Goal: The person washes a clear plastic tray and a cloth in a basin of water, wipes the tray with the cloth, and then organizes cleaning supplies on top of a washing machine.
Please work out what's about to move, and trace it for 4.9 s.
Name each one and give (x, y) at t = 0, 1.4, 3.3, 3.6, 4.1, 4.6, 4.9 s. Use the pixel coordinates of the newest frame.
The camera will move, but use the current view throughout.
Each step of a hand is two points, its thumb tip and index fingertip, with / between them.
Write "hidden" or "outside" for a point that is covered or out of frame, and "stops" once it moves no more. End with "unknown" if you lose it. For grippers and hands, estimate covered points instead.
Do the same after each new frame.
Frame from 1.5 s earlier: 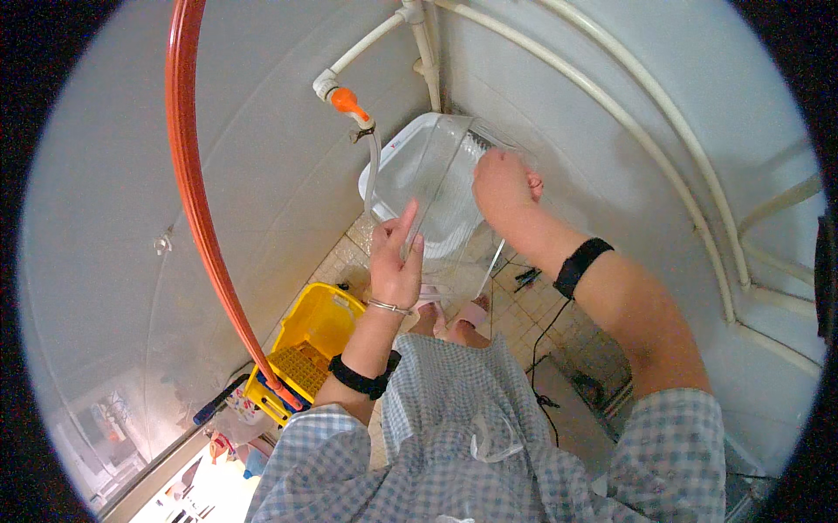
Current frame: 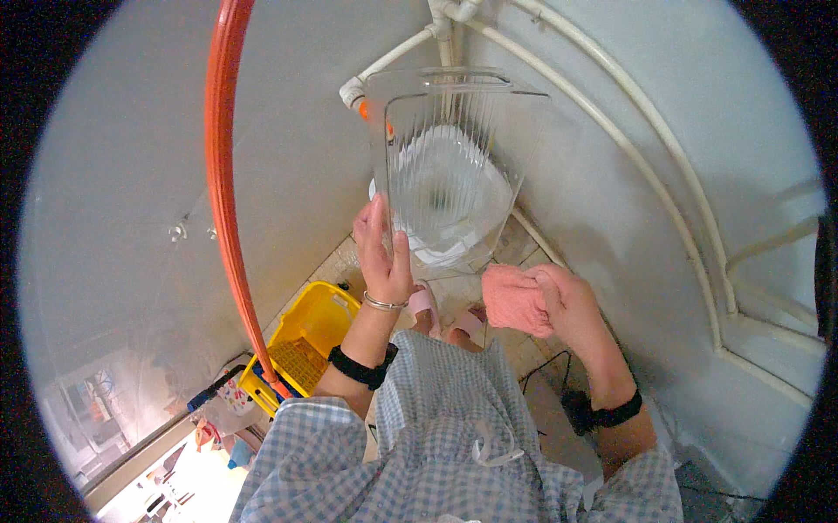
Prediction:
clear plastic tray: (448, 170) (404, 121) (380, 74) (406, 38) (661, 209) (514, 50) (509, 47)
pink cloth: (517, 298) (562, 296) (528, 359) (461, 310) (448, 334) (420, 221) (444, 294)
left hand: (401, 232)/(379, 199) (346, 213)/(302, 157) (310, 206)/(242, 143) (312, 238)/(217, 151) (291, 349)/(157, 196) (308, 248)/(200, 124) (302, 238)/(192, 113)
right hand: (541, 278)/(534, 275) (589, 263)/(569, 224) (582, 329)/(562, 317) (524, 318)/(536, 253) (414, 249)/(429, 226) (446, 254)/(451, 196) (448, 227)/(447, 201)

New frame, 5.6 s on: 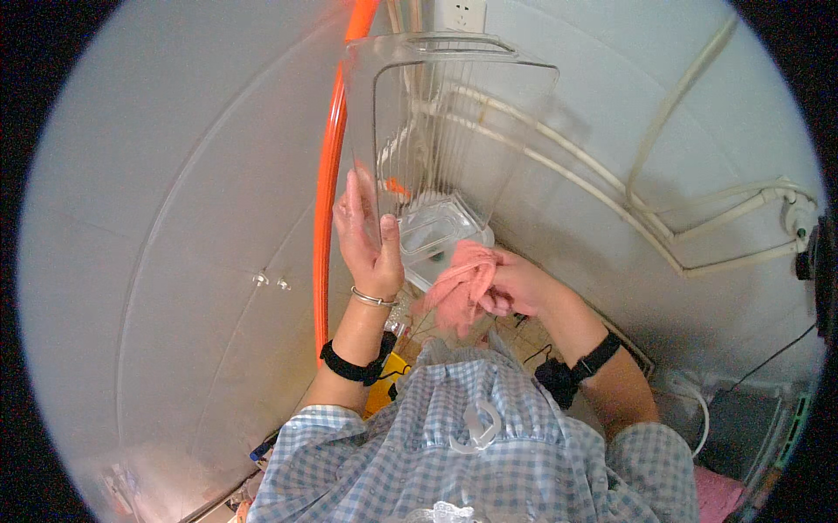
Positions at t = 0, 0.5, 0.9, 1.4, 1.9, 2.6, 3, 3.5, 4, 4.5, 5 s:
clear plastic tray: (443, 144) (482, 139) (438, 136) (463, 164) (407, 151) (421, 159) (453, 204) (453, 281) (431, 230) (438, 181) (520, 185)
pink cloth: (461, 281) (458, 226) (461, 293) (421, 291) (454, 301) (481, 275) (521, 257) (520, 252) (550, 223) (473, 267) (470, 255)
left hand: (395, 214)/(355, 178) (422, 221)/(378, 173) (375, 218)/(353, 168) (395, 229)/(371, 182) (365, 221)/(352, 177) (436, 229)/(388, 199) (299, 250)/(309, 214) (413, 288)/(407, 256) (390, 258)/(369, 232) (411, 238)/(354, 196) (467, 262)/(399, 192)
right hand: (474, 277)/(461, 276) (479, 227)/(483, 219) (415, 244)/(412, 243) (407, 266)/(409, 272) (457, 270)/(455, 258) (481, 237)/(478, 247) (543, 222)/(535, 235) (523, 225)/(529, 230) (574, 175)/(559, 169) (490, 259)/(497, 251) (467, 244)/(466, 235)

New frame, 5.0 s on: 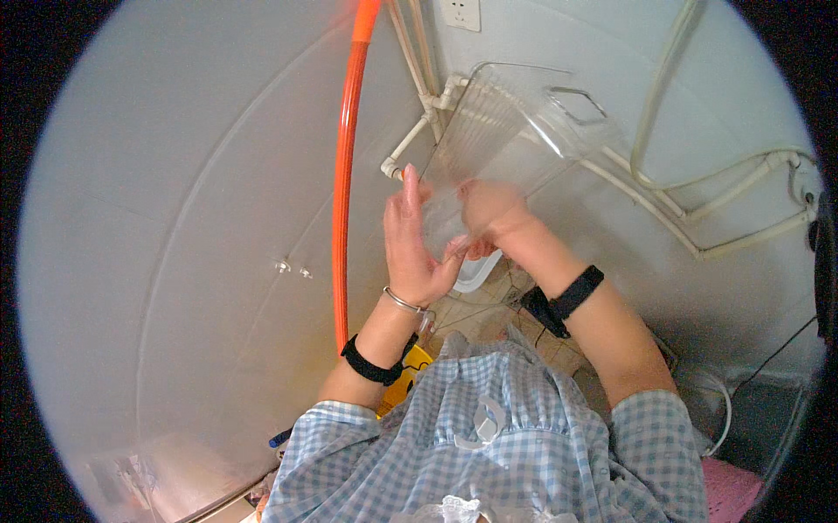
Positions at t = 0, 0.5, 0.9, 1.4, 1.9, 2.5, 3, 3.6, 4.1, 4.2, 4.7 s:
clear plastic tray: (511, 157) (455, 147) (407, 145) (406, 142) (468, 191) (462, 223) (464, 160) (426, 199) (406, 187) (406, 199) (484, 143)
pink cloth: (478, 235) (491, 232) (483, 222) (516, 207) (507, 140) (454, 158) (429, 196) (518, 155) (505, 234) (514, 242) (535, 238)
left hand: (467, 232)/(400, 170) (416, 210)/(376, 172) (374, 192)/(361, 174) (385, 195)/(369, 178) (434, 242)/(425, 177) (468, 249)/(472, 237) (471, 225)/(475, 215) (483, 237)/(489, 233) (457, 201)/(468, 197) (445, 203)/(452, 199) (465, 182)/(454, 170)
right hand: (474, 224)/(473, 217) (418, 252)/(417, 251) (448, 267)/(450, 262) (554, 209)/(538, 139) (478, 82)/(498, 55) (487, 103)/(479, 97) (443, 282)/(468, 197) (502, 137)/(488, 121) (488, 243)/(476, 227) (482, 239)/(474, 218) (531, 201)/(503, 199)

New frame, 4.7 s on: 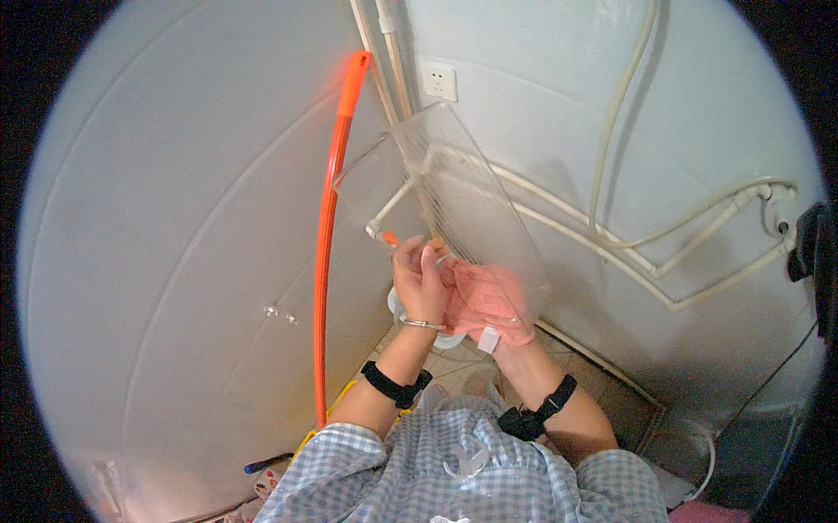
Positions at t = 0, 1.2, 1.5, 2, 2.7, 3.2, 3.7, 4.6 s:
clear plastic tray: (445, 216) (441, 324) (447, 329) (469, 328) (543, 406) (576, 439) (565, 432) (522, 418)
pink cloth: (487, 303) (487, 266) (524, 323) (558, 407) (614, 514) (644, 511) (643, 517) hidden
left hand: (427, 250)/(418, 240) (386, 297)/(406, 276) (398, 300)/(412, 285) (433, 315)/(440, 298) (509, 404)/(517, 388) (548, 428)/(556, 415) (535, 420)/(542, 406) (513, 372)/(508, 369)
right hand: (485, 269)/(460, 267) (460, 253)/(454, 239) (499, 316)/(502, 312) (547, 400)/(552, 399) (612, 510)/(611, 502) (642, 517)/(646, 514) (563, 458)/(573, 450) (524, 430)/(527, 430)

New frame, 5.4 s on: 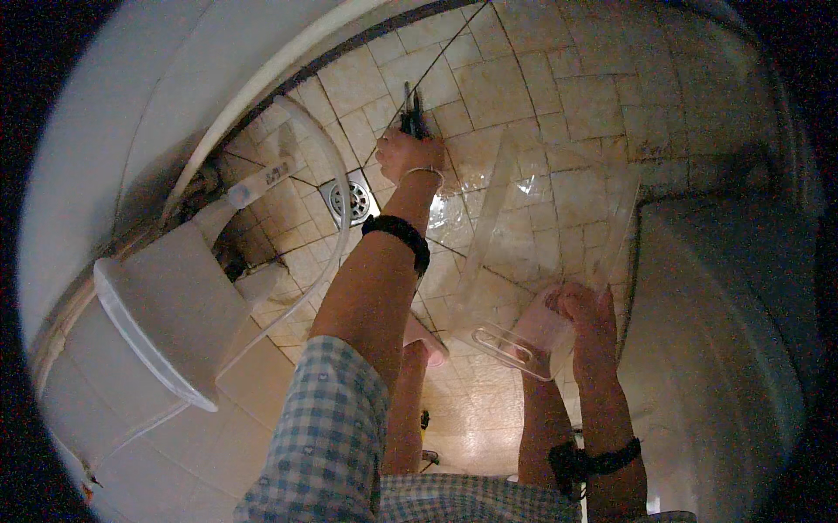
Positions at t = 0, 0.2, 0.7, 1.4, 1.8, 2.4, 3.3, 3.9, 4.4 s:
clear plastic tray: (550, 255) (544, 255) (519, 259) (509, 251) (501, 242) (476, 239) (438, 276) (428, 284) (447, 287)
bunch of pens and small tools: (414, 120) (419, 122) (377, 149) (470, 197) (457, 197) (442, 213) (416, 235) (398, 250) hidden
small white bottle with blue cap: (259, 183) (259, 183) (259, 183) (259, 183) (259, 183) (259, 183) (374, 225) (370, 226) (380, 247)
left hand: (434, 140)/(399, 135) (433, 140)/(408, 134) (400, 160)/(394, 153) (481, 216)/(461, 210) (482, 219)/(448, 199) (276, 190)/(241, 176) (407, 235)/(363, 202) (397, 246)/(370, 197) (407, 273)/(368, 209)
right hand: (569, 299)/(574, 281) (563, 293)/(570, 278) (537, 291)/(566, 263) (515, 294)/(536, 270) (515, 278)/(520, 262) (503, 274)/(513, 250) (464, 282)/(481, 239) (463, 303)/(471, 257) (475, 298)/(479, 281)

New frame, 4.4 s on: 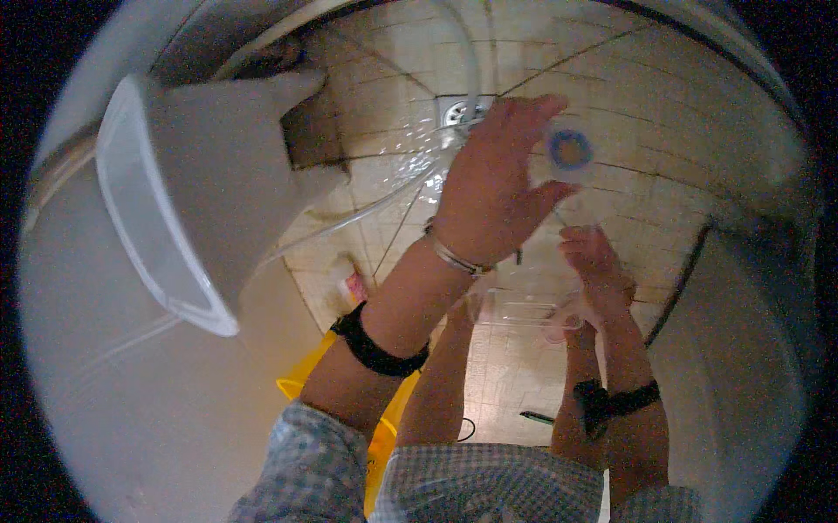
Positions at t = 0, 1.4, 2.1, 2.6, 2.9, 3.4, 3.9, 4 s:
clear plastic tray: (537, 229) (569, 226) (571, 269) (597, 316) (672, 411) (675, 513) outside outside
bunch of pens and small tools: hidden (526, 188) (540, 227) (550, 219) (714, 293) hidden hidden hidden
small white bottle with blue cap: (570, 148) (636, 141) (616, 166) (688, 196) (807, 285) hidden hidden hidden
white bottle with red cap and pink label: (351, 281) (409, 299) outside hidden hidden hidden hidden hidden
left hand: (566, 188)/(563, 105) (410, 318)/(385, 279) (684, 396)/(627, 404) unknown
right hand: (570, 243)/(568, 229) (614, 258)/(611, 228) (628, 311)/(646, 261) (616, 389)/(616, 358) (644, 489)/(690, 414) outside/(701, 490) outside outside

